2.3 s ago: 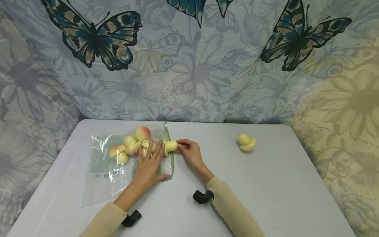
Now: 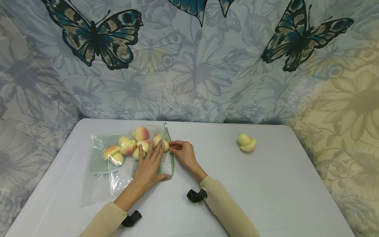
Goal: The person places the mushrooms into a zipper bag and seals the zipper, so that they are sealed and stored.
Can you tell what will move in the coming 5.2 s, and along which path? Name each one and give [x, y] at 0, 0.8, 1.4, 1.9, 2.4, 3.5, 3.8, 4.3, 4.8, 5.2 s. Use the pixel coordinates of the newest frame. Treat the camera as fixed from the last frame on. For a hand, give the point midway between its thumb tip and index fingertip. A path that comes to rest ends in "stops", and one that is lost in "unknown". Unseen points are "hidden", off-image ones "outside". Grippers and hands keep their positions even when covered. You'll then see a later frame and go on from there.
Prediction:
yellow toy mushroom with reddish cap: [247, 143] [247, 143] [247, 143] [247, 143] hidden [241, 139] [237, 138] [231, 136] [223, 138] [217, 138]
right hand: [174, 146] [180, 143] [202, 132] [224, 129] [241, 134] [247, 135] [243, 133] [239, 131] [231, 132] [226, 132]

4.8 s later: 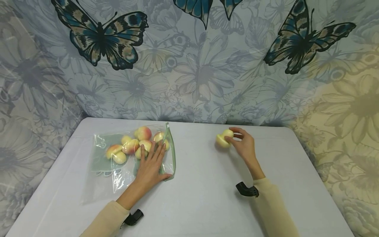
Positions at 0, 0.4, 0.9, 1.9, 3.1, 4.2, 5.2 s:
yellow toy mushroom with reddish cap: [224, 139] [219, 139] [212, 136] [189, 138] [175, 145] [167, 146] [165, 146]
right hand: [233, 133] [227, 133] [222, 132] [201, 133] [185, 140] [180, 147] [178, 144]

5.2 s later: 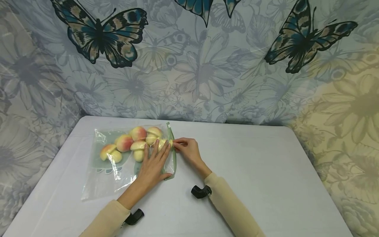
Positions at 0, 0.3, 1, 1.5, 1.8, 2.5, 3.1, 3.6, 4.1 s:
left hand: [176, 161] [177, 161] [178, 160] [180, 160] [182, 161] [183, 163] [175, 152] [170, 142] [168, 123]
right hand: [178, 143] [178, 142] [183, 135] [185, 130] [183, 128] [179, 129] stops

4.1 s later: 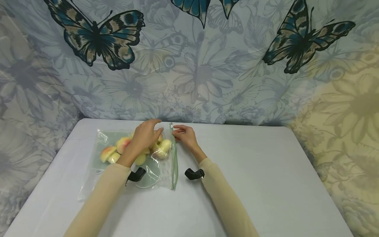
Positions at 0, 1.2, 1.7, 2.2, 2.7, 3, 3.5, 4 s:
left hand: [167, 125] [175, 124] stops
right hand: [178, 130] [176, 131] [176, 129] [177, 131] [177, 133] [178, 134] [178, 137] [178, 142]

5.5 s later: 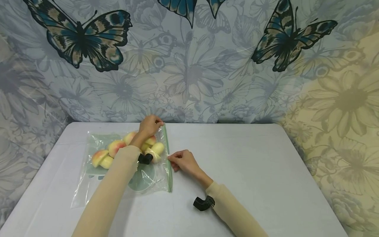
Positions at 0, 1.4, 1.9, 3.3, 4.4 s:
clear zipper bag with green seal: [124, 164] [127, 163] [133, 161] [142, 160] hidden
left hand: [168, 124] [171, 124] [178, 124] [172, 125] unknown
right hand: [173, 160] [177, 189] [182, 193] [187, 164] unknown

